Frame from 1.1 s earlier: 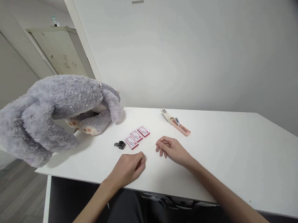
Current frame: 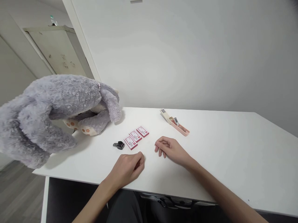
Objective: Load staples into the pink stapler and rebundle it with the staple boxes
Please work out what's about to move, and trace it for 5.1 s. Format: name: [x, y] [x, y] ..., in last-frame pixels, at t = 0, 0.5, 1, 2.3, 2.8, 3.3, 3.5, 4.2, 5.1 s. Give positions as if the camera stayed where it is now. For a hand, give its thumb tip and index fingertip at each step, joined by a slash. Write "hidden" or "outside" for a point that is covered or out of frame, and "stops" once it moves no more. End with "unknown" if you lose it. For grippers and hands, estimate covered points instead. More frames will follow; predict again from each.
pink and cream stapler: [175, 123] [175, 123] [175, 123] [175, 123] [175, 123] [174, 123] [174, 122] [178, 124] [166, 133]
right hand: [156, 142]/[157, 148] [156, 142]/[156, 148] [156, 142]/[157, 148] [159, 137]/[159, 142] [163, 133]/[163, 139] [178, 130]/[180, 123] [180, 131]/[184, 126] [187, 123]/[188, 122] [169, 133]/[163, 124]

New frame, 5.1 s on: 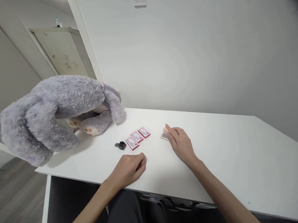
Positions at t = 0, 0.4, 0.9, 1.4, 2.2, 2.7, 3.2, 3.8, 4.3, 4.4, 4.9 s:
pink and cream stapler: [168, 134] [169, 133] [151, 126] stops
right hand: [170, 134]/[165, 125] [171, 134]/[171, 132] [167, 137]/[165, 128] [168, 143]/[164, 145] stops

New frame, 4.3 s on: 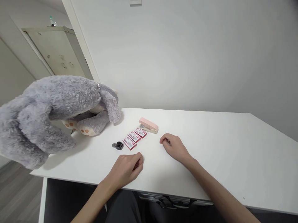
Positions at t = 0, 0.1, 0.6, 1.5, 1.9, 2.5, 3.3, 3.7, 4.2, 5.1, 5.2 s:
pink and cream stapler: [149, 125] [149, 125] [149, 125] [149, 125] [149, 125] [154, 125] [164, 153] [164, 153] [163, 155] stops
left hand: [138, 162]/[140, 166] [139, 162]/[140, 166] [138, 162]/[140, 166] [138, 164]/[139, 167] [138, 165]/[139, 168] [137, 164]/[139, 167] [152, 158]/[150, 155] [157, 156]/[155, 160] [161, 158]/[150, 166] [162, 160]/[151, 168] [162, 160]/[151, 168]
right hand: [166, 142]/[161, 144] [166, 142]/[161, 144] [166, 142]/[161, 144] [165, 141]/[161, 143] [160, 137]/[160, 130] [157, 128]/[159, 128] [172, 155]/[170, 153] [171, 157]/[169, 151] [165, 159]/[163, 153] stops

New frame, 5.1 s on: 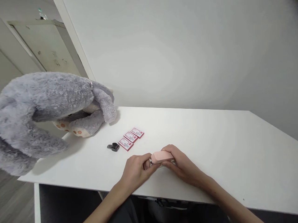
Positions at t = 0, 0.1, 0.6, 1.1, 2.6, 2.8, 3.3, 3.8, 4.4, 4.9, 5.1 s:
pink and cream stapler: [162, 158] [162, 158] [163, 157] [165, 157] [177, 153] [179, 150] [179, 148] [180, 150] stops
red and white staple box: [126, 144] [126, 144] [126, 144] [126, 144] [126, 144] [126, 144] [128, 144] [156, 165] [159, 168] [155, 165] [155, 167]
left hand: [160, 163]/[148, 171] [160, 163]/[148, 171] [160, 164]/[153, 172] [161, 164]/[160, 163] [152, 165]/[149, 148] [134, 153]/[129, 139] [131, 150]/[125, 138] [158, 182]/[151, 155] [161, 180]/[157, 157] [158, 178]/[153, 156] [161, 182]/[156, 161]
right hand: [164, 161]/[162, 156] [164, 161]/[162, 156] [165, 160]/[163, 155] [166, 159]/[163, 153] [194, 157]/[193, 150] [194, 155]/[194, 149] [193, 156]/[194, 149] [171, 177]/[167, 165] [168, 169]/[162, 164] [169, 171]/[163, 167] [169, 173]/[162, 165]

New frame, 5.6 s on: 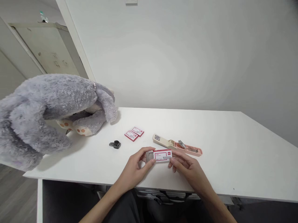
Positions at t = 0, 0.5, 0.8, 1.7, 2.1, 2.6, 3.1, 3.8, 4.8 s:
red and white staple box: [162, 156] [162, 156] [162, 156] [164, 157] [164, 156] [163, 155] [164, 155] [169, 153] [167, 155]
silver strip of staples: hidden hidden hidden hidden hidden hidden [153, 155] [160, 168] [161, 169]
left hand: [154, 159]/[155, 150] [154, 161]/[160, 155] [154, 162]/[159, 154] [157, 163]/[158, 158] [153, 158]/[153, 151] [152, 160]/[155, 156] [152, 160]/[152, 160] [158, 171]/[160, 170] [158, 172]/[160, 171]
right hand: [172, 158]/[167, 152] [173, 155]/[166, 149] [173, 154]/[167, 151] [174, 157]/[171, 156] [174, 156]/[172, 157] [172, 158]/[171, 158] [173, 157]/[172, 158] [177, 154]/[176, 154] [175, 156]/[177, 152]

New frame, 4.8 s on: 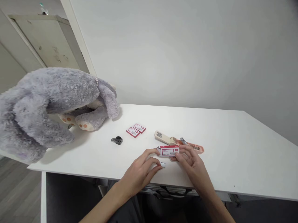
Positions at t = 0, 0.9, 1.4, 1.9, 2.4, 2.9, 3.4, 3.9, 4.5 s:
red and white staple box: [169, 151] [169, 151] [167, 154] [167, 154] [166, 155] [167, 155] [167, 155] [167, 155] [166, 162]
silver strip of staples: [162, 164] [146, 145] hidden hidden hidden hidden hidden hidden hidden
left hand: [159, 167]/[161, 166] [148, 146]/[144, 148] [158, 154]/[157, 152] [158, 154]/[157, 160] [159, 157]/[157, 161] [158, 164]/[160, 152] [158, 157]/[155, 166] [158, 156]/[152, 165] [162, 165]/[156, 167]
right hand: [177, 152]/[178, 149] [178, 152]/[177, 149] [175, 154]/[175, 149] [175, 154]/[175, 149] [175, 154]/[172, 145] [176, 153]/[172, 146] [176, 153]/[173, 146] [177, 154]/[173, 147] [174, 161]/[169, 153]

